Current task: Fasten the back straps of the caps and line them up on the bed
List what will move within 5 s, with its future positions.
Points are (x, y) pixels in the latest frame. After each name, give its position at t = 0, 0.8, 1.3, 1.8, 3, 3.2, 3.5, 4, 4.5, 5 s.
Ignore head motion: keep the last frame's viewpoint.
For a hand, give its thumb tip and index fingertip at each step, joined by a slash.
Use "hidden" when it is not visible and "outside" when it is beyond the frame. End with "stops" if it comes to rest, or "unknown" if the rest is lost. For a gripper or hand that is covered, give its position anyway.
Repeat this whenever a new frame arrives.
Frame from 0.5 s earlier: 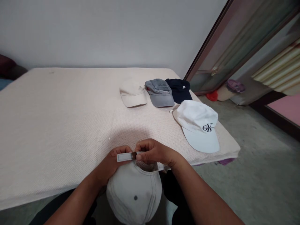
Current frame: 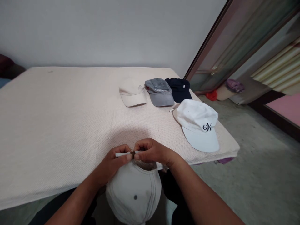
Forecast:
white cap with polo pony logo: (134, 189) (135, 186) (122, 167) (118, 156) (147, 134) (149, 132) (150, 133) stops
left hand: (133, 155)/(130, 159) (133, 149)/(130, 154) (108, 134)/(111, 132) unknown
right hand: (134, 157)/(138, 156) (134, 153)/(139, 153) (144, 140)/(143, 144) (149, 149)/(145, 144) (167, 122)/(166, 122) (166, 120)/(164, 118) (166, 124)/(163, 117) (172, 119)/(171, 114) (164, 123)/(162, 120) (136, 136)/(133, 134)

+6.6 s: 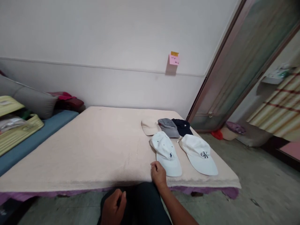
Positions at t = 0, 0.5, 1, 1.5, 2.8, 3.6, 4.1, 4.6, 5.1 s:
left hand: (124, 193)/(121, 205) (139, 179)/(137, 188) (140, 169)/(138, 178) (131, 166)/(128, 176) (133, 170)/(133, 166) (142, 151)/(124, 135) (144, 157)/(122, 135) (149, 163)/(120, 136) (155, 169)/(123, 138)
right hand: (154, 166)/(151, 166) (157, 171)/(154, 169) (157, 172)/(154, 170) (155, 168)/(153, 168) (158, 167)/(158, 167) (158, 143)/(165, 125) (167, 151)/(178, 130) (180, 156)/(196, 131) (195, 162)/(216, 134)

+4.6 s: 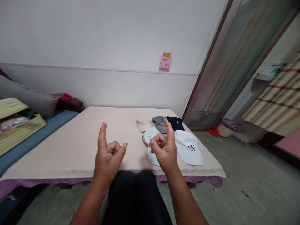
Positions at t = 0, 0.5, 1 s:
left hand: (126, 145)/(103, 125) (127, 148)/(103, 125) (127, 147)/(116, 131)
right hand: (152, 140)/(166, 120) (159, 142)/(175, 121) (158, 142)/(172, 122)

